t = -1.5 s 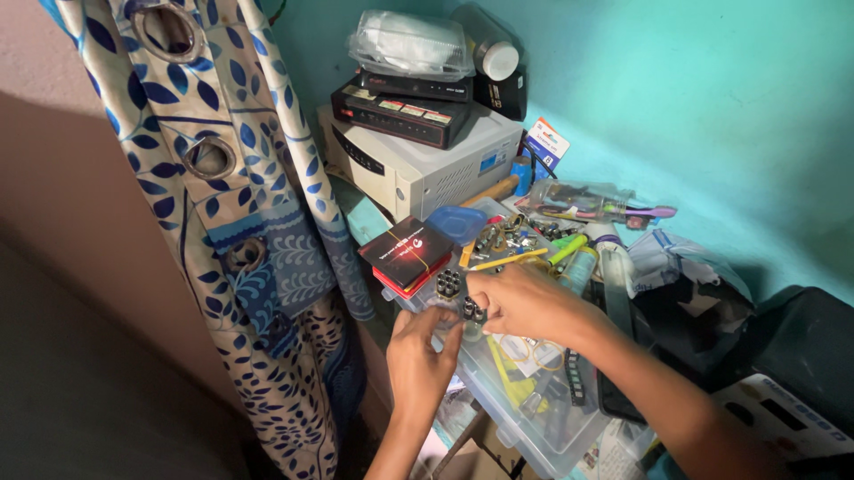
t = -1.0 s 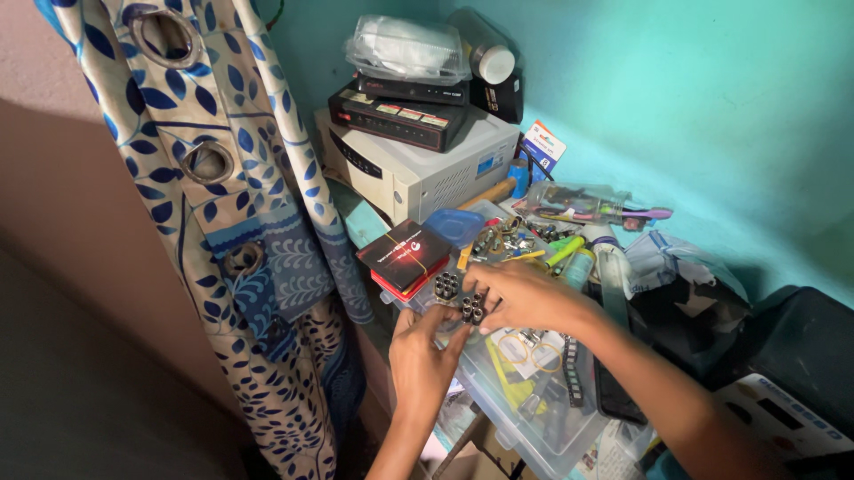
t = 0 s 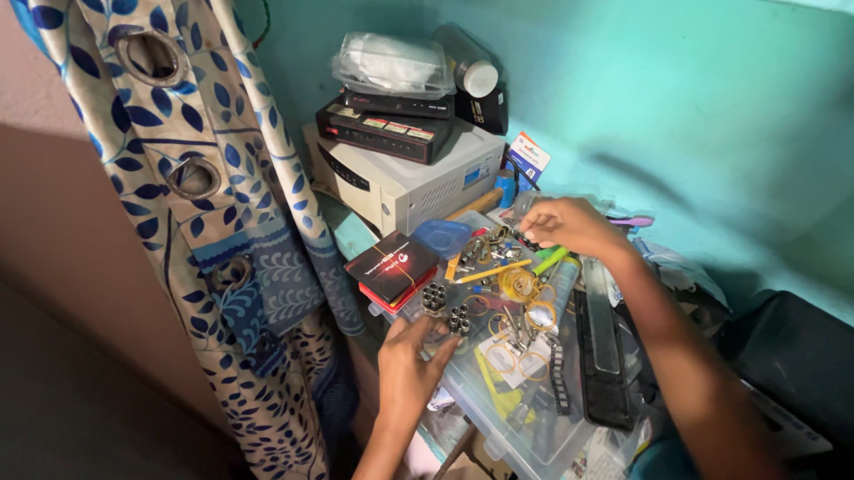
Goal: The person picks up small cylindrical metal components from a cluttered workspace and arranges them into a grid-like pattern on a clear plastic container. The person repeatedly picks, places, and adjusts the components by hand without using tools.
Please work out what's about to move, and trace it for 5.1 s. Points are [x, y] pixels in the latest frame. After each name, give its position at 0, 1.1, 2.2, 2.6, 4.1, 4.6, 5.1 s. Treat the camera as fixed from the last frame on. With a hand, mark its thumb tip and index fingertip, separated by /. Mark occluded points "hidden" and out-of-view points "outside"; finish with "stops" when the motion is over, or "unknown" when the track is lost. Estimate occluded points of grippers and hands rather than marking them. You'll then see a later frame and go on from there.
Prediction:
small metal cylindrical connector: hidden [518, 219] [492, 248] [474, 322] [485, 309] stops
left hand: [457, 342]/[441, 332] [455, 343]/[442, 333] [454, 343]/[439, 333] [463, 337]/[457, 311] [458, 346]/[437, 338] [462, 341]/[437, 330] [459, 345]/[432, 329]
right hand: [530, 236]/[523, 231] [517, 208]/[507, 209] [499, 247]/[487, 244] [465, 311]/[455, 312] [488, 322]/[468, 287] stops

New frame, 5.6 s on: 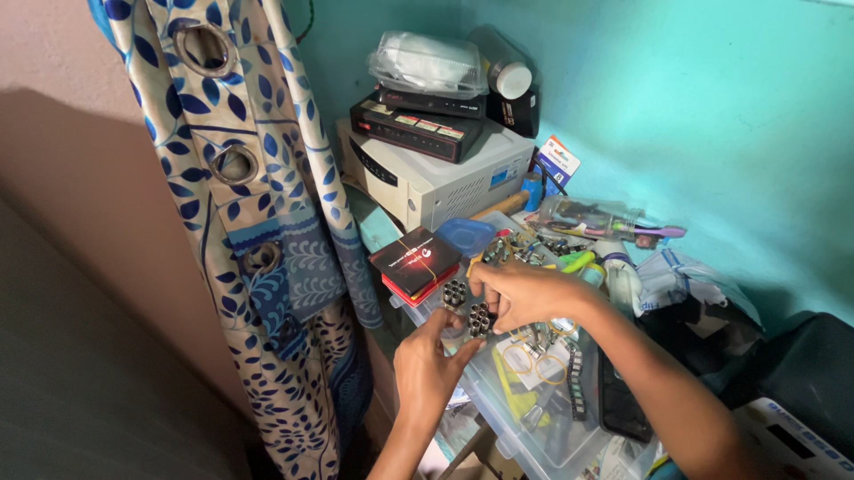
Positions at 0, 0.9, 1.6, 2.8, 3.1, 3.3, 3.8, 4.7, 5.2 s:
right hand: [498, 332]/[482, 294] [496, 328]/[490, 308] [498, 322]/[495, 309] [480, 309]/[487, 300] [481, 309]/[485, 302] [481, 307]/[485, 299] [482, 303]/[486, 295] [483, 309]/[485, 300] [483, 302]/[485, 297]

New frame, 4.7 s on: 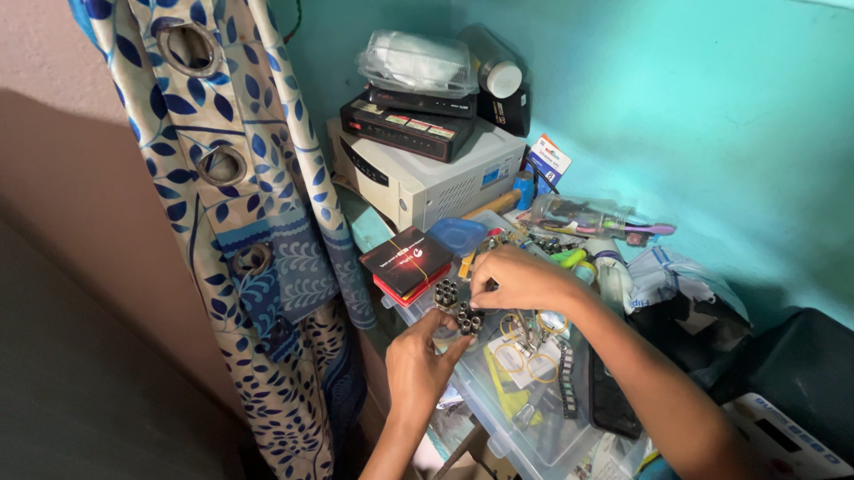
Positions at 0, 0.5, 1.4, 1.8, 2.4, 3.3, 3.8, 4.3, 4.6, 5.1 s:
right hand: [477, 308]/[480, 299] [478, 301]/[479, 295] [481, 299]/[479, 291] [494, 320]/[488, 302] [483, 322]/[483, 304] [468, 296]/[477, 288] [471, 300]/[473, 285] [484, 300]/[473, 289] [481, 310]/[469, 298] [487, 309]/[474, 284]

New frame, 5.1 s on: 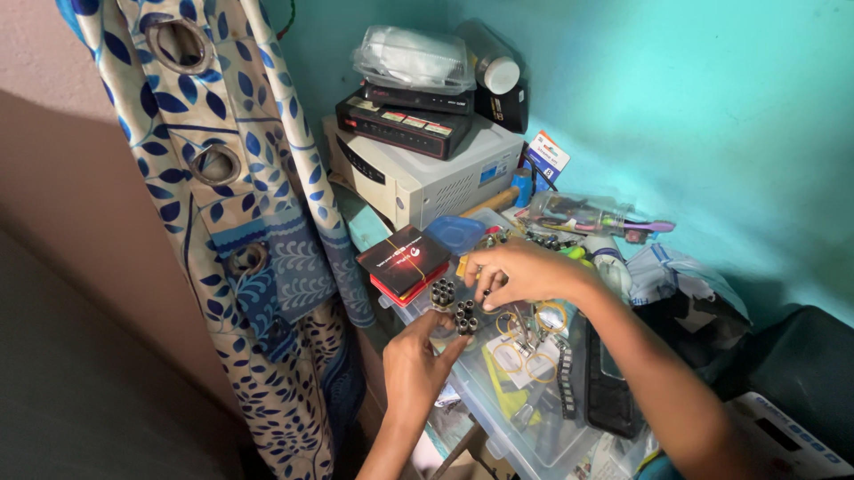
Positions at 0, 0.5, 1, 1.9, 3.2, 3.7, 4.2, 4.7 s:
yellow rubber band: hidden hidden hidden hidden [467, 307] [450, 308] [467, 321] [461, 289]
left hand: [467, 343]/[447, 326] [469, 341]/[447, 325] [469, 340]/[450, 324] [461, 335]/[448, 324] [471, 321]/[462, 301] [416, 311]/[419, 316] [440, 341]/[437, 342] [464, 360]/[468, 326]
right hand: [486, 309]/[472, 284] [484, 325]/[470, 286] [487, 336]/[471, 303] [493, 298]/[486, 289] [480, 307]/[472, 294] [481, 287]/[479, 255] [486, 300]/[507, 311] [485, 281]/[440, 276]

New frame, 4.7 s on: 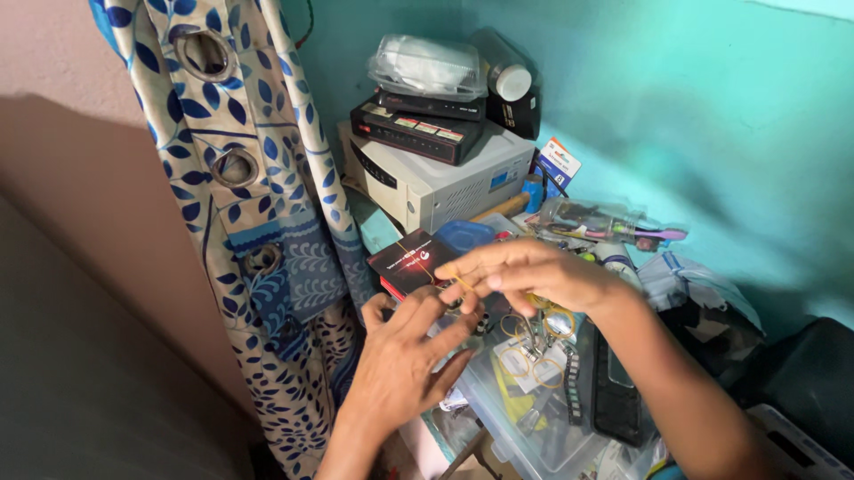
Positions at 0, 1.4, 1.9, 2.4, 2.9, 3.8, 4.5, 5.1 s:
bunch of metal cylindrical connectors: [480, 323] [480, 323] [480, 323] [476, 312] [474, 307] [472, 307] [472, 309] [479, 310]
yellow rubber band: [464, 287] hidden [474, 330] [476, 330] [472, 322] [470, 320] [471, 323] hidden
left hand: [466, 357]/[471, 323] [475, 356]/[467, 331] [467, 338]/[460, 324] [466, 347]/[458, 327] [467, 348]/[454, 317] [466, 335]/[456, 318] [464, 331]/[461, 321] [455, 333]/[477, 308]
right hand: [489, 278]/[444, 273] [489, 341]/[477, 309] [480, 333]/[466, 299] [490, 336]/[469, 297] [489, 332]/[472, 296] [486, 329]/[465, 306] [484, 328]/[473, 314] [485, 331]/[481, 314]

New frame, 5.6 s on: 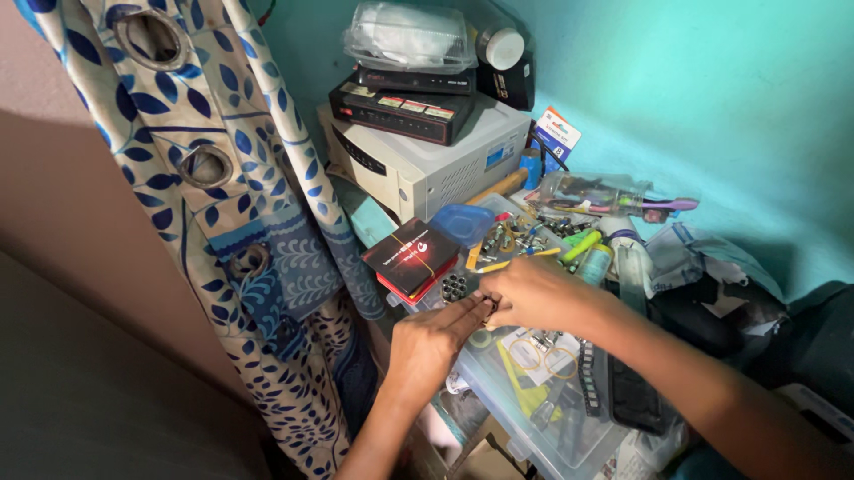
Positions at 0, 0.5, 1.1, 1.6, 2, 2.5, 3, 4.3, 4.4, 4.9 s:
bunch of metal cylindrical connectors: [488, 308] [491, 307] [490, 310] [492, 313] [489, 311] [485, 310] [465, 308] stops
yellow rubber band: hidden hidden hidden hidden [488, 322] [483, 321] [465, 318] stops
small metal cylindrical connector: hidden hidden hidden hidden hidden hidden hidden [502, 339] [486, 343] [477, 343]
small metal cylindrical connector: hidden hidden hidden hidden hidden hidden hidden [511, 269] [512, 271] [495, 326]
left hand: [462, 328]/[486, 300] [465, 328]/[488, 304] [467, 328]/[489, 304] [470, 328]/[490, 305] [479, 330]/[472, 302] [469, 344]/[468, 332] [469, 355]/[469, 343] [502, 350]/[503, 321] [485, 354]/[492, 330] [478, 357]/[463, 331]
right hand: [495, 326]/[500, 304] [497, 313]/[504, 298] [495, 297]/[492, 268] [507, 286]/[497, 281] [505, 315]/[482, 291] [495, 331]/[475, 300] [520, 294]/[506, 262] [518, 285]/[512, 272] [519, 284]/[510, 272] [507, 333]/[495, 322]

